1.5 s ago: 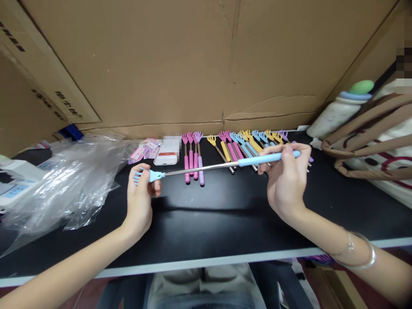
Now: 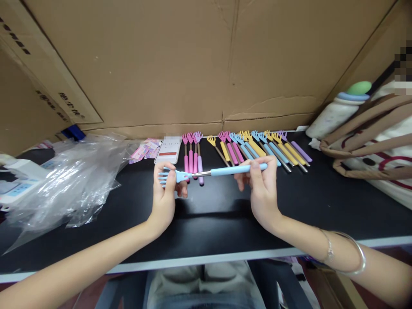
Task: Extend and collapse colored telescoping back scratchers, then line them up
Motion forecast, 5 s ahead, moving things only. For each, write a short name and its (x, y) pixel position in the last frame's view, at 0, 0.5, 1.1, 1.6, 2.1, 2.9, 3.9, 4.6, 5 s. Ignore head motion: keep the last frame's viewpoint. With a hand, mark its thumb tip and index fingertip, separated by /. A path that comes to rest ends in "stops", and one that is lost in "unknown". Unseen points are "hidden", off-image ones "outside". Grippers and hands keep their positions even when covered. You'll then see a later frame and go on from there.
blue telescoping back scratcher: (213, 173) (199, 160) (201, 160) (201, 171) (205, 170) (205, 173) (225, 150) (212, 155) (206, 156)
left hand: (177, 170)/(173, 171) (170, 144)/(168, 143) (177, 159)/(176, 156) (182, 164)/(180, 161) (181, 164)/(183, 161) (185, 174)/(188, 171) (195, 190)/(206, 185) stops
right hand: (252, 162)/(254, 168) (236, 164)/(234, 169) (231, 158)/(230, 161) (222, 178)/(220, 172) (223, 175)/(220, 171) (223, 174)/(223, 170) (228, 161)/(228, 152) (212, 157)/(210, 151) (204, 156)/(204, 152)

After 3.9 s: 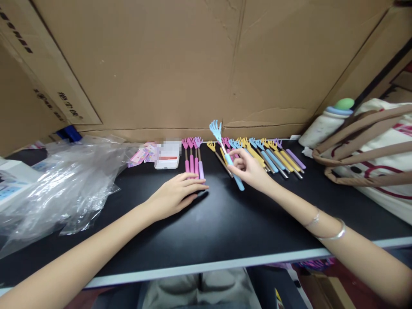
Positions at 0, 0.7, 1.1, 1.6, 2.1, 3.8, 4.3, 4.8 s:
blue telescoping back scratcher: (227, 155) (212, 160) (206, 161) stops
left hand: (197, 195)/(208, 190) (196, 195)/(208, 191) (196, 195)/(207, 190) (197, 192)/(206, 188) (201, 190)/(204, 187) (201, 188)/(200, 186) stops
right hand: (229, 166)/(228, 158) (212, 162)/(210, 156) (205, 161)/(204, 157) (210, 159)/(206, 156) (197, 148)/(196, 149) unknown

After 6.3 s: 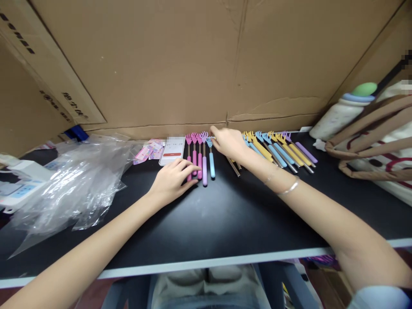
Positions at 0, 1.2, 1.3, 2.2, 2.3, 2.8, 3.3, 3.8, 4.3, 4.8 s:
yellow-claw metal back scratcher: (230, 161) (225, 158) (225, 158) (227, 158) (227, 158) (209, 145) (188, 169) (195, 178) (196, 178) (198, 183)
yellow handle sleeve: hidden (232, 152) (232, 152) (232, 152) (232, 152) (232, 152) (232, 152) (230, 156) (226, 166) (223, 169)
left hand: (198, 179)/(199, 170) (195, 181)/(199, 176) (195, 182)/(199, 176) (194, 180)/(199, 176) (193, 179)/(199, 176) (197, 177)/(201, 171) (195, 171)/(197, 174) (200, 174)/(200, 180) (204, 179)/(203, 181) (206, 187)/(209, 186)
right hand: (214, 137)/(213, 133) (230, 173)/(228, 174) (231, 172)/(228, 173) (230, 177)/(231, 174) (235, 174)/(231, 173) (232, 173)/(226, 178) (218, 190)/(216, 186) (231, 166)/(231, 163) (224, 178)/(228, 177) (227, 171)/(223, 167)

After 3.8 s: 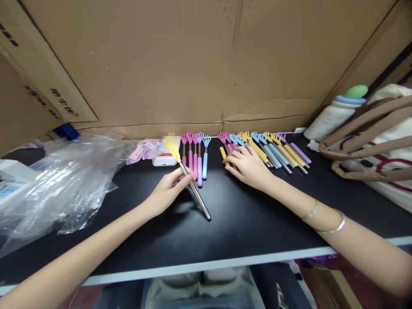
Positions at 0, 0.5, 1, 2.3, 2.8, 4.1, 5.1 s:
yellow-claw metal back scratcher: (189, 179) (189, 178) (191, 184) (196, 177) (191, 183) (185, 166) (184, 167)
yellow handle sleeve: (225, 156) (221, 166) (217, 169) (233, 175) (227, 182) (236, 163) (236, 164)
left hand: (194, 175)/(194, 180) (197, 180)/(197, 182) (200, 188)/(203, 187) (189, 177)/(189, 170) (190, 185)/(192, 181) (174, 169)/(175, 166) (175, 169)/(175, 167)
right hand: (226, 166)/(226, 163) (218, 178)/(223, 177) (221, 171)/(217, 168) (227, 187)/(225, 185) (223, 189)/(217, 187) (234, 164)/(237, 165) (231, 166)/(231, 165)

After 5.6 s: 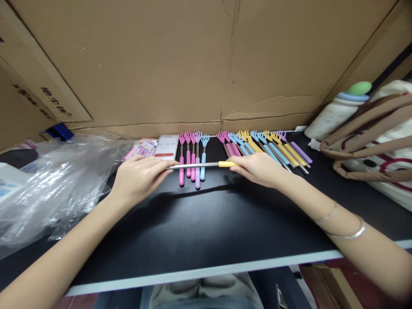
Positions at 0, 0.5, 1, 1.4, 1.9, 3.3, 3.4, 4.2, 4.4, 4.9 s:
yellow handle sleeve: (235, 164) (236, 167) (235, 166) (235, 165) (236, 165) (237, 170) (237, 168) (236, 172) (237, 173) (234, 169)
left hand: (170, 169)/(176, 163) (171, 171)/(174, 166) (171, 170)/(173, 167) (172, 172)/(173, 168) (172, 174)/(174, 169) (174, 176)/(169, 175) (173, 175)/(168, 174) (175, 175)/(171, 173) stops
right hand: (230, 167)/(230, 165) (229, 168)/(234, 170) (228, 169)/(232, 168) (229, 169)/(231, 165) (229, 169)/(231, 165) (228, 172)/(235, 172) (228, 171)/(236, 170) (227, 176)/(232, 174) (234, 180)/(237, 181) (231, 171)/(233, 175)

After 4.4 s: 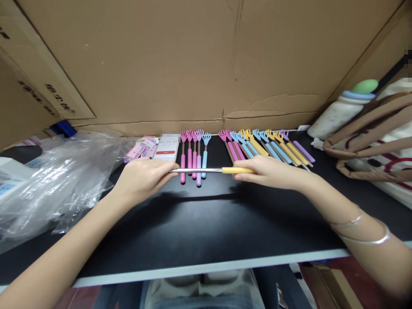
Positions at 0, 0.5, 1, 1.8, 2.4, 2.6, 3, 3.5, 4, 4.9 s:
yellow-claw metal back scratcher: (185, 171) (183, 170) (183, 168) (184, 168) (186, 170) (185, 171) (184, 168) (181, 165) (181, 165) (180, 162)
yellow handle sleeve: (239, 171) (236, 167) (234, 164) (233, 166) (236, 170) (235, 169) (235, 165) (232, 163) (233, 163) (233, 157)
left hand: (177, 173)/(174, 171) (175, 172)/(172, 169) (174, 172)/(171, 169) (174, 171)/(174, 166) (176, 172)/(179, 167) (176, 172)/(178, 167) (177, 171)/(178, 166) (170, 169)/(173, 164) (170, 167)/(168, 165) (171, 165)/(171, 163)
right hand: (235, 177)/(238, 179) (232, 169)/(234, 173) (231, 166)/(232, 167) (229, 166)/(234, 170) (232, 169)/(240, 175) (231, 168)/(239, 174) (230, 169)/(234, 166) (232, 166)/(239, 166) (232, 165)/(241, 167) (233, 159)/(235, 157)

